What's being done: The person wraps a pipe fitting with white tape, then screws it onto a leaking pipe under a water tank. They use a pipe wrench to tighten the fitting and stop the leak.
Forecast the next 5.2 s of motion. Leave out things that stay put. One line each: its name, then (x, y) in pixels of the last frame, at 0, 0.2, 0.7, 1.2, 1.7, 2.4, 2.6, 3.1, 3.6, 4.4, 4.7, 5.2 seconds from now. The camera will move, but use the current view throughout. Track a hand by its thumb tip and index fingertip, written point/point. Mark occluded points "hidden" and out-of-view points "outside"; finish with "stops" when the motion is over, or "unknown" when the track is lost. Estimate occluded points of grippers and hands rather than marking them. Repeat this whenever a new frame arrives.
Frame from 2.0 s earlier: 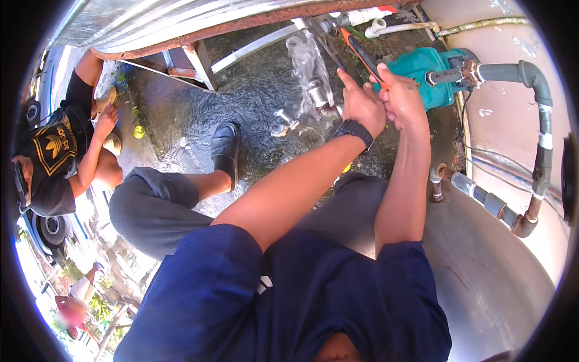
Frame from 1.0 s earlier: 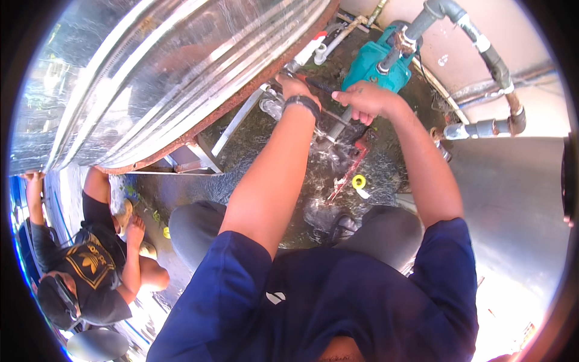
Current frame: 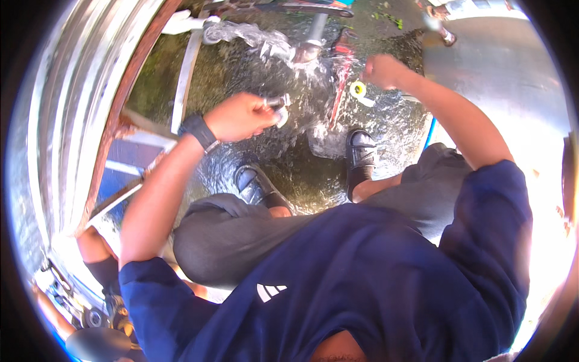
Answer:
yellow spool of white thread tape: (358, 90) (352, 90) (333, 98) (295, 118) (277, 104) (246, 80) (235, 79) (234, 88) (239, 93) (238, 86) (223, 89) (225, 86)
threaded metal pipe fitting: (276, 101) (280, 101) (263, 120) (250, 136) (253, 137) (235, 101) (236, 94) (239, 98) (242, 106) (237, 107) (245, 113) (247, 116)
left hand: (276, 123)/(269, 126) (267, 108)/(273, 101) (280, 110)/(287, 105) (251, 126)/(256, 118) (246, 129)/(251, 122) (224, 104)/(231, 95) (221, 102)/(230, 94) (211, 97)/(238, 90) (251, 117)/(246, 95) (247, 107)/(246, 111) (250, 123)/(251, 117) (245, 121)/(252, 117)
right hand: (363, 78)/(368, 73) (359, 97)/(359, 88) (336, 111)/(343, 102) (296, 129)/(303, 118) (286, 74)/(300, 49) (243, 107)/(248, 88) (235, 107)/(240, 86) (240, 107)/(241, 91) (244, 110)/(245, 95) (238, 96)/(246, 97) (232, 72)/(225, 90) (228, 74)/(227, 88)

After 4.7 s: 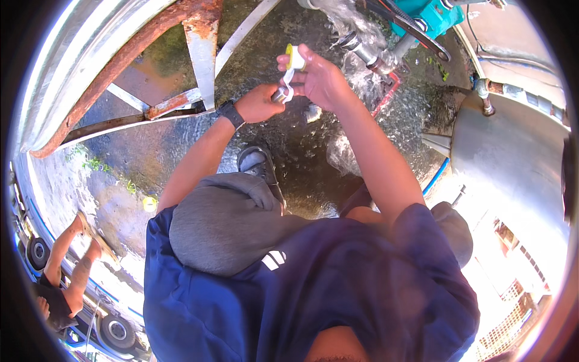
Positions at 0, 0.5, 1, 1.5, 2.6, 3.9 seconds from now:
yellow spool of white thread tape: (295, 57) (295, 55) (292, 50) (289, 100) (298, 113) (298, 62)
threaded metal pipe fitting: (280, 94) (280, 97) (273, 112) (260, 87) (274, 97) (290, 111)
left hand: (282, 106)/(283, 100) (279, 102)/(284, 101) (277, 119)/(276, 114) (266, 91)/(264, 83) (278, 102)/(277, 93) (294, 118)/(291, 109)
right hand: (303, 46)/(282, 60) (297, 46)/(282, 60) (302, 35)/(281, 49) (282, 114)/(285, 116) (292, 133)/(301, 123) (290, 56)/(286, 69)

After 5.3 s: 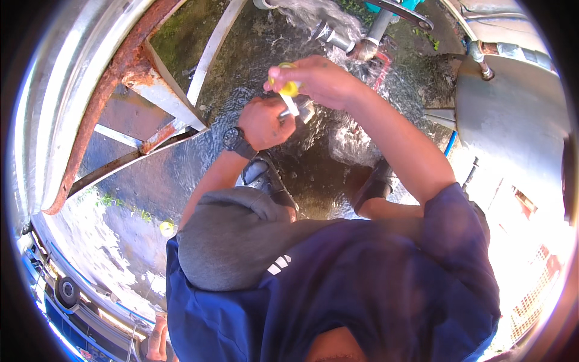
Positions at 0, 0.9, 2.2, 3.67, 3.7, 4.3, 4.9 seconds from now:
yellow spool of white thread tape: (287, 83) (282, 85) (283, 102) hidden hidden (404, 96) (404, 96)
threaded metal pipe fitting: (287, 113) (283, 112) (263, 116) (273, 38) (271, 33) (319, 11) (337, 8)
left hand: (290, 118)/(289, 110) (288, 117)/(282, 116) (262, 99)/(268, 101) (302, 33)/(295, 38) (306, 21)/(302, 30) outside/(311, 1) (288, 2)/(321, 10)
right hand: (277, 70)/(274, 87) (278, 73)/(276, 93) (272, 106)/(279, 109) (349, 99)/(355, 61) (335, 89)/(342, 41) (323, 26)/outside (345, 20)/outside

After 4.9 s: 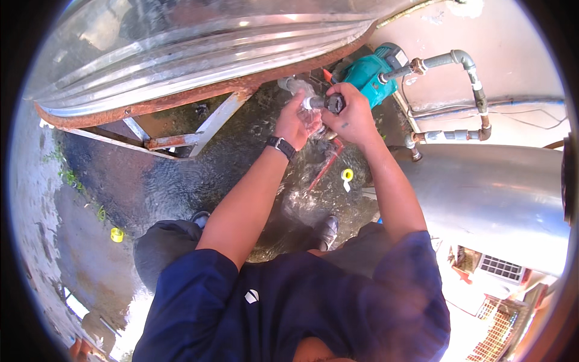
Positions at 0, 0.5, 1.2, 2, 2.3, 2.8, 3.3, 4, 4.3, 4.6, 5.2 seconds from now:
threaded metal pipe fitting: (324, 103) (312, 88) (355, 146) (355, 162) (365, 182) (362, 195) (334, 170) (345, 170) (338, 173) (335, 170) (327, 180)
left hand: (296, 89)/(311, 100) (288, 93)/(300, 93) (340, 137)/(341, 134) (361, 189)/(352, 136) (372, 204)/(369, 150) (364, 217)/(373, 185) (333, 183)/(338, 168) (339, 178)/(352, 167) (335, 181)/(343, 167) (337, 180)/(338, 167) (327, 191)/(332, 184)
right hand: (325, 112)/(331, 93) (314, 97)/(320, 79) (347, 158)/(348, 134) (356, 173)/(360, 154) (362, 197)/(371, 176) (357, 216)/(366, 195) (343, 183)/(345, 175) (343, 177)/(341, 177) (348, 177)/(343, 174) (364, 181)/(358, 180) (335, 195)/(337, 186)

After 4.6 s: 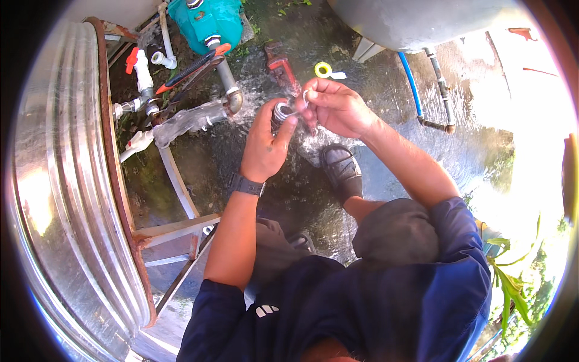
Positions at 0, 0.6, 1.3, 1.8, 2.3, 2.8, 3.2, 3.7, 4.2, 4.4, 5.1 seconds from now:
yellow spool of white thread tape: (323, 70) (323, 70) (323, 70) (323, 70) (323, 70) (323, 70) (323, 70) (323, 70) (323, 70) (323, 70) (313, 63)
threaded metal pipe fitting: (282, 113) (286, 132) (291, 143) (283, 136) (287, 133) (290, 129) (286, 129) (285, 128) (286, 138) (281, 137) (275, 128)
left hand: (294, 120)/(284, 103) (297, 142)/(298, 125) (299, 149)/(302, 143) (301, 150)/(292, 131) (300, 138)/(293, 117) (299, 137)/(297, 123) (300, 140)/(290, 120) (301, 137)/(290, 122) (302, 143)/(292, 138) (296, 142)/(287, 139) (289, 136)/(274, 119)
right hand: (312, 89)/(307, 96) (307, 137)/(296, 130) (314, 121)/(308, 128) (324, 115)/(320, 113) (292, 129)/(295, 135) (314, 114)/(314, 121) (319, 105)/(322, 104) (307, 125)/(307, 126) (385, 118)/(382, 110) (379, 96)/(384, 97) (321, 61)/(315, 64)

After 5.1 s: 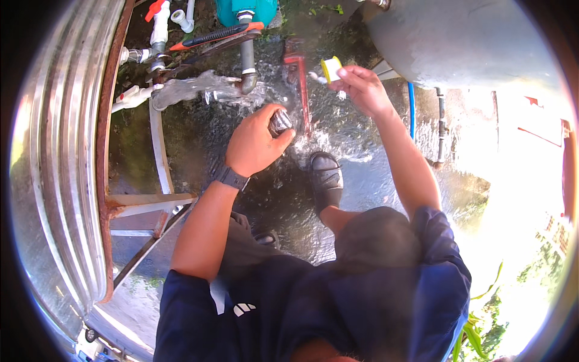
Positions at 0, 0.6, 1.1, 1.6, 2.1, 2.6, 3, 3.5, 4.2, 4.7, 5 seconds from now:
yellow spool of white thread tape: (332, 70) (338, 91) (335, 92) (341, 95) (352, 96) (324, 74) (315, 79) (322, 93) (298, 56) (306, 98) (319, 97)
threaded metal pipe fitting: (280, 121) (308, 122) (309, 122) (306, 132) (307, 143) (313, 151) (307, 144) (288, 123) (306, 147) (285, 118) (283, 102)
left hand: (291, 133)/(281, 112) (315, 137)/(310, 107) (320, 132)/(311, 103) (322, 140)/(316, 121) (319, 154)/(321, 134) (317, 163)/(322, 138) (314, 156)/(315, 132) (295, 132)/(295, 116) (310, 159)/(313, 139) (292, 129)/(290, 104) (287, 108)/(290, 85)
right hand: (341, 70)/(333, 71) (362, 91)/(345, 92) (357, 93)/(343, 95) (366, 101)/(349, 91) (380, 79)/(336, 72) (333, 87)/(322, 75) (320, 82)/(311, 87) (323, 107)/(322, 100) (299, 82)/(305, 68) (309, 115)/(309, 110) (314, 118)/(322, 102)

